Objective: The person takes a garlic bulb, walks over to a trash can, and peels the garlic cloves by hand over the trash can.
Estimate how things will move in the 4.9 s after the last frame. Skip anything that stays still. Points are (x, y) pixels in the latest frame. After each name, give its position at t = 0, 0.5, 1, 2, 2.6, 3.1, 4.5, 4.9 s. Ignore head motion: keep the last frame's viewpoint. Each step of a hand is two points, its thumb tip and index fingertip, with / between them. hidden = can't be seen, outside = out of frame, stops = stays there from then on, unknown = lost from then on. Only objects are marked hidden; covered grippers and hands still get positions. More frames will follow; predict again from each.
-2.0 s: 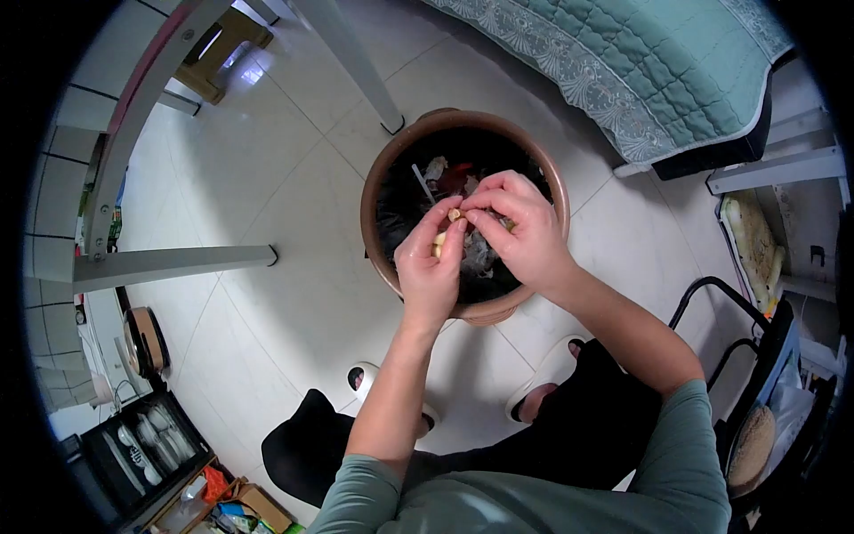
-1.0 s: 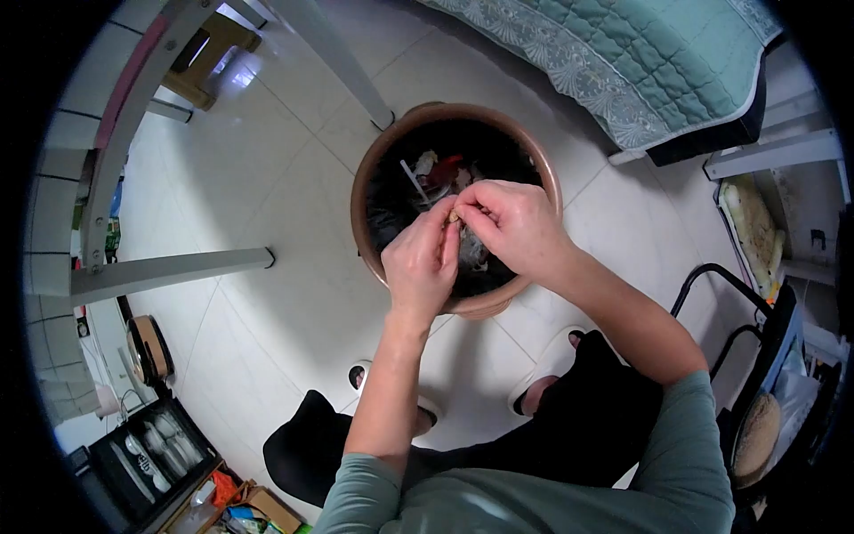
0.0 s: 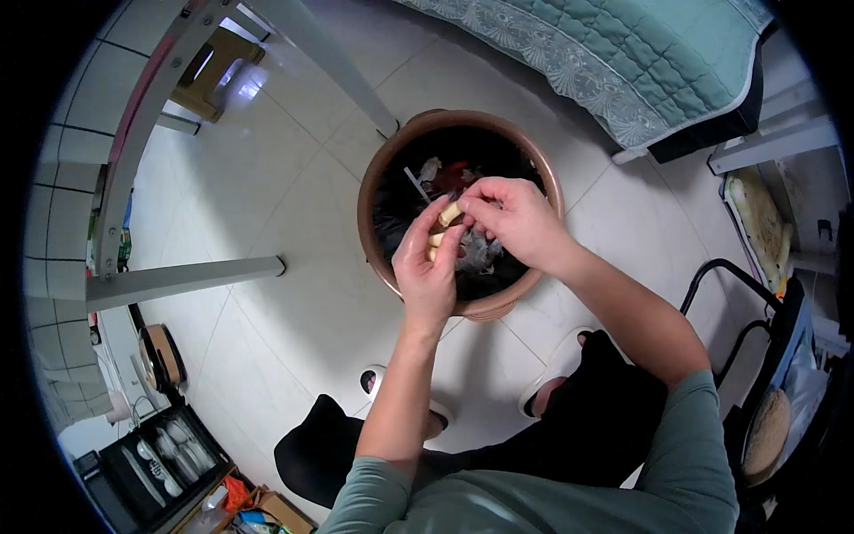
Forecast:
handful of garlic cloves: (435, 246) (454, 249) (449, 246) (450, 248) (434, 249) (446, 251) (424, 241) (435, 251)
garlic clove: (451, 212) (451, 210) (449, 215) (445, 211) (428, 217) hidden hidden hidden
left hand: (453, 224)/(443, 198) (440, 214)/(450, 205) (433, 215)/(447, 206) (435, 213)/(451, 195) (413, 214)/(434, 201) (427, 216)/(449, 211) (406, 220)/(423, 199) (414, 210)/(427, 202)
right hand: (464, 203)/(463, 209) (468, 202)/(465, 209) (463, 204)/(461, 214) (468, 192)/(463, 204) (488, 205)/(489, 198) (457, 231)/(453, 221) (462, 220)/(457, 204) (469, 203)/(468, 195)

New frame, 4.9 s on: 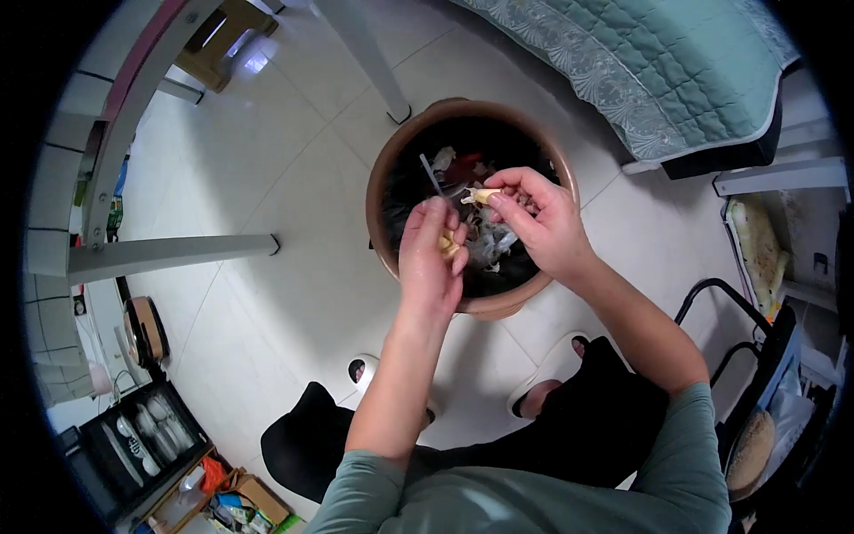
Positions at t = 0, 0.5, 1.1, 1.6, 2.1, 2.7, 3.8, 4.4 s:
handful of garlic cloves: (448, 244) (453, 247) (429, 232) (444, 224) (452, 232) (450, 236) (448, 234) (436, 229)
garlic clove: (484, 196) (466, 213) (464, 217) (468, 211) (476, 211) (475, 211) hidden hidden
left hand: (432, 200)/(444, 192) (445, 200)/(458, 201) (449, 203)/(461, 201) (470, 211)/(475, 191) (479, 216)/(471, 201) (475, 218)/(473, 203) (416, 200)/(454, 186) (405, 204)/(434, 187)
right hand: (491, 199)/(491, 191) (484, 210)/(474, 209) (481, 216)/(480, 218) (496, 205)/(496, 204) (491, 203)/(488, 186) (490, 197)/(485, 206) (504, 195)/(497, 186) (536, 147)/(495, 140)

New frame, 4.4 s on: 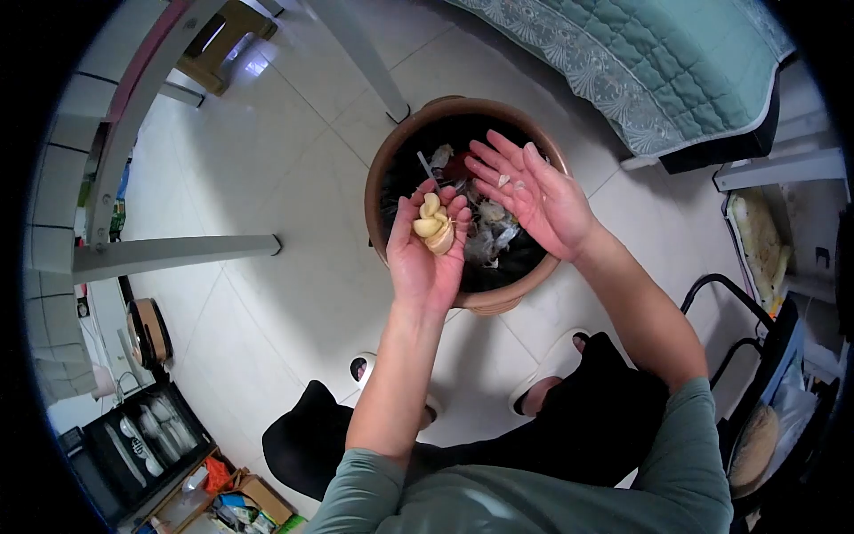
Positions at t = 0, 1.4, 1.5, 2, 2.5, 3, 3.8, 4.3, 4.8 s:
handful of garlic cloves: (432, 224) (428, 218) (427, 217) (425, 214) (450, 229) (460, 230) (449, 224) (460, 235) (455, 224)
garlic clove: hidden (463, 212) (462, 215) (468, 234) (475, 183) (482, 200) (493, 177) (501, 163) (473, 192)
left hand: (402, 200)/(430, 183) (405, 193)/(423, 190) (403, 193)/(420, 191) (400, 190)/(419, 186) (439, 194)/(453, 185) (481, 215)/(473, 202) (465, 204)/(466, 199) (460, 204)/(466, 194) (464, 197)/(471, 197)
right hand: (529, 141)/(490, 136) (472, 212)/(467, 210) (471, 210)/(460, 211) (473, 221)/(468, 227) (496, 178)/(485, 178) (477, 207)/(487, 197) (501, 171)/(488, 171) (514, 161)/(502, 158) (486, 206)/(486, 184)

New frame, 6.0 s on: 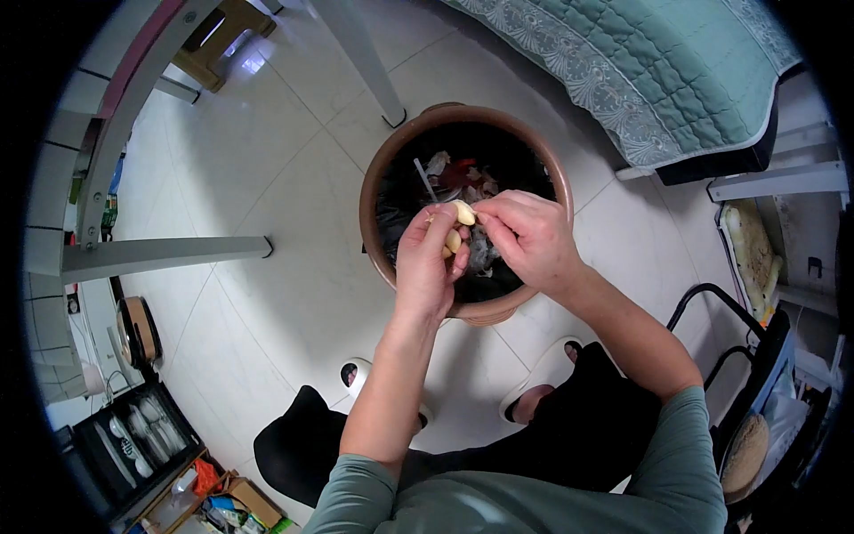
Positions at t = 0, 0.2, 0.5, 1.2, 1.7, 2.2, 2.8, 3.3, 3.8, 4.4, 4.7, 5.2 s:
garlic clove: hidden hidden hidden hidden (462, 224) (476, 212) (493, 198) (478, 210) (469, 211) (474, 217) (470, 217) (457, 217)
left hand: (446, 203)/(454, 212) (466, 210)/(467, 216) (479, 219)/(477, 218) (451, 210)/(474, 215) (427, 200)/(477, 223) (426, 203)/(473, 210) (452, 208)/(467, 213) (478, 221)/(468, 195) (476, 224)/(469, 204) (475, 226)/(473, 203) (474, 227)/(472, 203) (469, 224)/(467, 200)
right hand: (489, 218)/(483, 210) (492, 215)/(487, 210) (500, 198)/(498, 197) (517, 199)/(521, 194) (488, 222)/(473, 208) (475, 240)/(465, 223) (505, 187)/(499, 188) (485, 202)/(477, 208) (490, 211)/(486, 206) (488, 218)/(486, 214) (487, 219)/(485, 218) (500, 204)/(499, 206)

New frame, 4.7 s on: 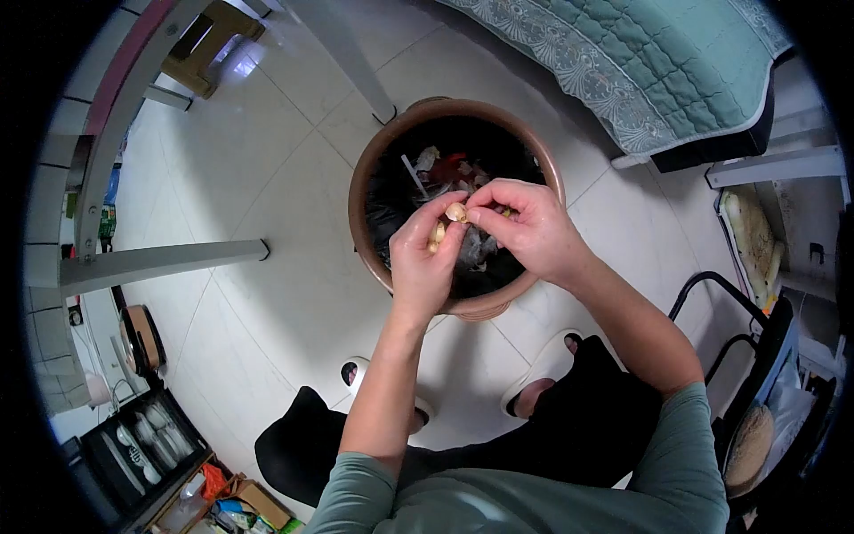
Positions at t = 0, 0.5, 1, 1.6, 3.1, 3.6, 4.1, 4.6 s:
handful of garlic cloves: (436, 236) (428, 233) (424, 231) hidden (447, 251) (440, 228) (455, 250) (458, 254)
left hand: (462, 221)/(459, 198) (456, 218)/(453, 195) (453, 218)/(445, 192) (457, 220)/(461, 189) (448, 208)/(459, 206) (461, 207)/(466, 208) (466, 214)/(477, 207) (464, 210)/(476, 218)
right hand: (474, 213)/(471, 212) (487, 198)/(486, 199) (484, 186)/(490, 184) (463, 221)/(466, 217) (474, 205)/(468, 213) (477, 203)/(479, 203) (499, 180)/(502, 181) (479, 202)/(481, 197)

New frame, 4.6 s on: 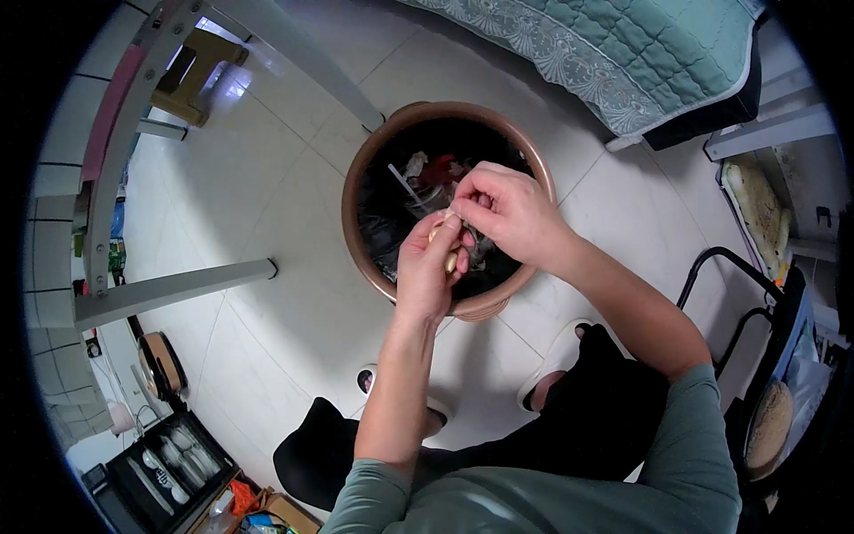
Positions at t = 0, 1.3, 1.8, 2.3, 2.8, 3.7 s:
handful of garlic cloves: (448, 256) (430, 240) (421, 245) (400, 241) (430, 240) (447, 235)
left hand: (449, 213)/(462, 219) (391, 208)/(441, 210) (398, 209)/(423, 205) (371, 213)/(387, 201) (450, 220)/(453, 213) (470, 224)/(467, 202)
right hand: (461, 204)/(465, 198) (481, 178)/(485, 176) (473, 200)/(468, 184) (455, 239)/(451, 227) (488, 192)/(483, 186) (474, 206)/(472, 202)

